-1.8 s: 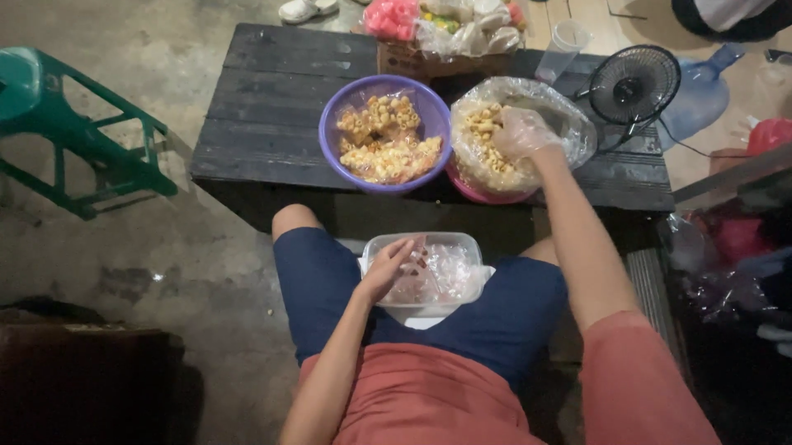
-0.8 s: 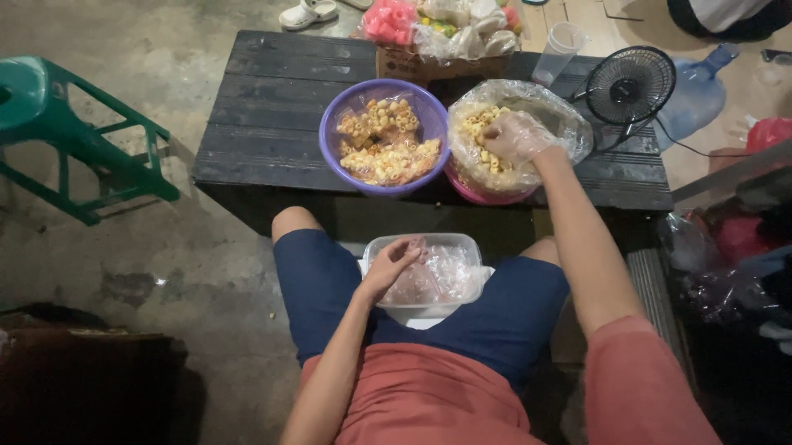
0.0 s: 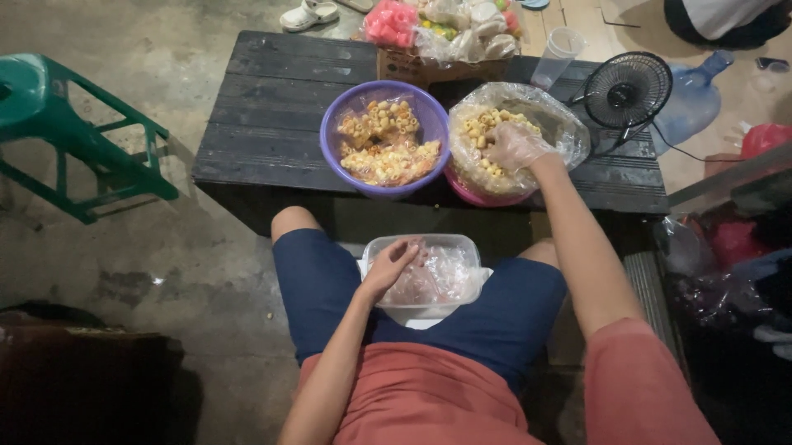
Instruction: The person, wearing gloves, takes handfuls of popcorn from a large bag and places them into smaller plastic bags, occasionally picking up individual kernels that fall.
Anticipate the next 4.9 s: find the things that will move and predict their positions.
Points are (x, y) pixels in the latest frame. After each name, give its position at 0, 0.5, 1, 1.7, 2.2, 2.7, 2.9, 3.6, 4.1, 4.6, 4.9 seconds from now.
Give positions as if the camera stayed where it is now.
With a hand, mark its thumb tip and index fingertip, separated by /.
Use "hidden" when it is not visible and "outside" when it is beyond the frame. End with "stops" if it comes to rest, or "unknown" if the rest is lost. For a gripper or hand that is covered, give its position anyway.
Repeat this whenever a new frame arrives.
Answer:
left hand: (424, 246)/(421, 238) (421, 248)/(420, 237) (427, 254)/(420, 234) (436, 279)/(428, 246) (437, 283)/(431, 250) (439, 281)/(431, 249) (437, 277)/(425, 245) (426, 258)/(422, 243) (420, 260)/(413, 242) (424, 262)/(415, 249) (415, 249)/(426, 252)
right hand: (480, 157)/(483, 152) (483, 146)/(491, 143) (516, 116)/(504, 115) (440, 251)/(430, 246) (448, 254)/(450, 226) (446, 254)/(443, 228) (445, 255)/(445, 228) (432, 257)/(437, 250) (432, 250)/(443, 243) (437, 247)/(442, 244) (439, 258)/(443, 250)

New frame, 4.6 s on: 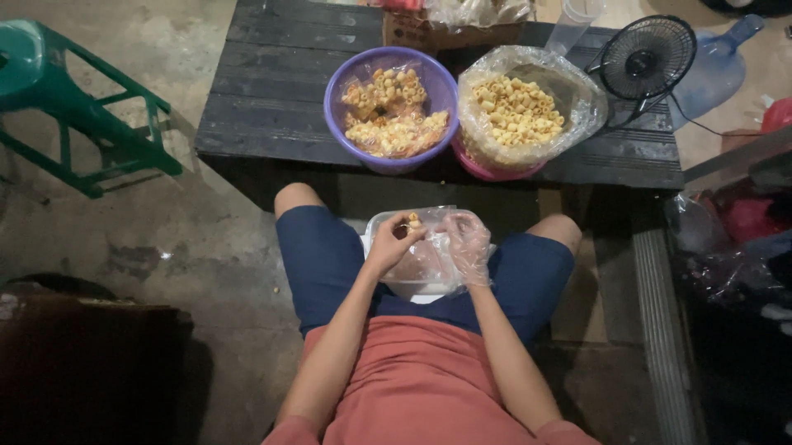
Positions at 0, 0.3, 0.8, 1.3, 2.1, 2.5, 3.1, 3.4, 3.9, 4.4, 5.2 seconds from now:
small clear plastic bag: (422, 225) (423, 240) (412, 240) (412, 238) (421, 229) (420, 223) (420, 230) (420, 229) (420, 230) (418, 232) (417, 249)
left hand: (429, 234)/(420, 221) (420, 220)/(431, 223) (395, 204)/(428, 215) (396, 202)/(425, 214) (424, 215)/(426, 202) (436, 235)/(426, 202) (433, 245)/(426, 210) (439, 246)/(431, 212) (436, 246)/(426, 212) (430, 244)/(425, 211) (408, 216)/(429, 231)
right hand: (442, 219)/(448, 216) (444, 230)/(448, 222) (479, 139)/(479, 132) (498, 132)/(500, 126) (515, 102)/(514, 108) (489, 181)/(490, 166) (436, 225)/(431, 214) (435, 230)/(435, 208) (436, 228)/(445, 200) (423, 230)/(422, 223) (431, 229)/(437, 221)

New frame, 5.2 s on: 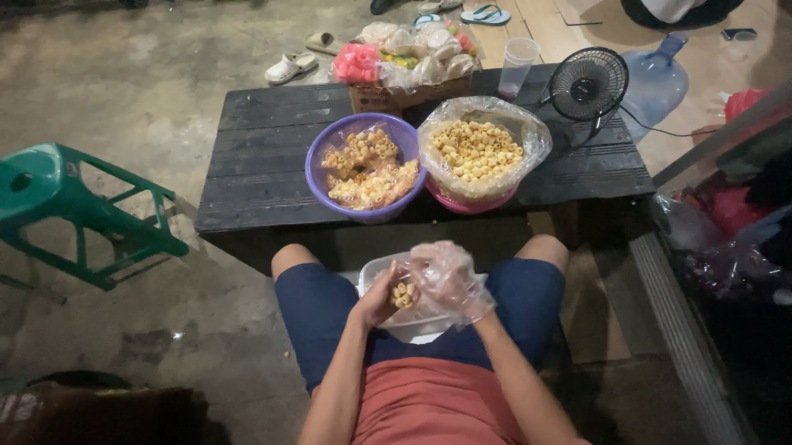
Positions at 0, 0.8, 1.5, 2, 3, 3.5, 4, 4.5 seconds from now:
small clear plastic bag: (406, 289) (398, 276) (397, 271) (406, 272) (405, 276) (410, 259) (413, 275) (402, 283)
left hand: (394, 260)/(418, 270) (385, 248)/(410, 252) (386, 251)/(407, 248) (428, 278)/(417, 251) (419, 282)/(408, 249) (406, 267)/(391, 247) (393, 258)/(405, 265) (400, 257)/(412, 261)
right hand: (411, 268)/(417, 260) (445, 159)/(447, 150) (476, 124)/(469, 121) (430, 246)/(422, 238) (421, 271)/(419, 257) (418, 265)/(426, 257) (424, 262)/(432, 260) (459, 192)/(455, 190)

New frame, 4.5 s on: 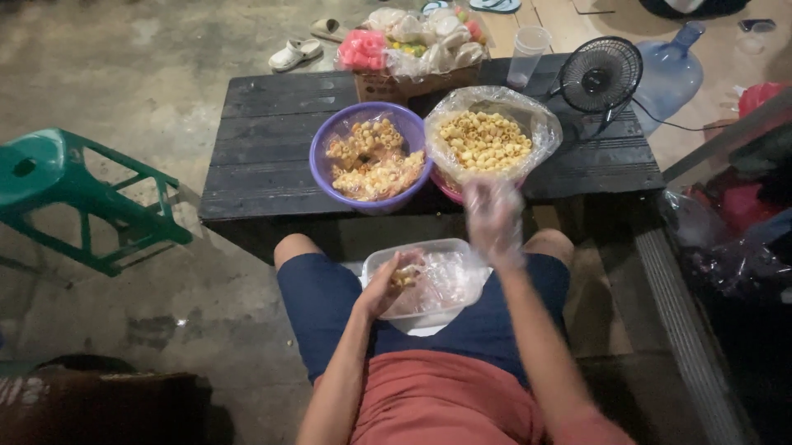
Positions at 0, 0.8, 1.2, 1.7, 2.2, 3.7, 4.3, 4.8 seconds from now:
small clear plastic bag: (405, 274) (407, 272) (406, 270) (406, 267) (409, 270) (413, 255) (412, 252) (410, 286)
left hand: (403, 248)/(415, 252) (400, 245)/(419, 247) (401, 244)/(418, 246) (400, 245)/(418, 245) (393, 242)/(418, 245) (420, 268)/(406, 240) (410, 258)/(399, 238) (413, 266)/(422, 278)
right hand: (465, 183)/(460, 181) (460, 159)/(462, 160) (465, 165)/(461, 167) (464, 172)/(463, 171) (467, 173)/(465, 176) (435, 248)/(436, 247) (430, 254)/(437, 251) (419, 282)/(426, 283)

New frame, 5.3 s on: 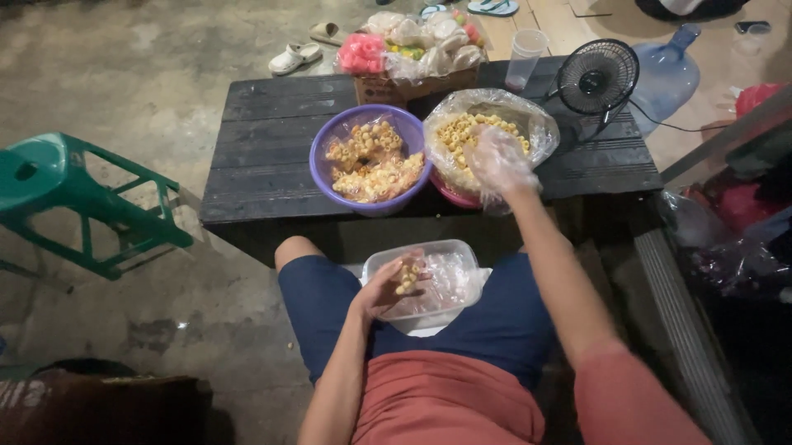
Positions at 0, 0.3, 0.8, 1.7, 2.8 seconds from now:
left hand: (402, 261)/(417, 252) (396, 254)/(420, 251) (398, 246)/(413, 256) (413, 265)/(406, 240) (426, 282)/(414, 247)
right hand: (457, 145)/(462, 138) (446, 137)/(452, 133) (438, 144)/(449, 145) (463, 151)/(473, 160) (425, 267)/(419, 257)

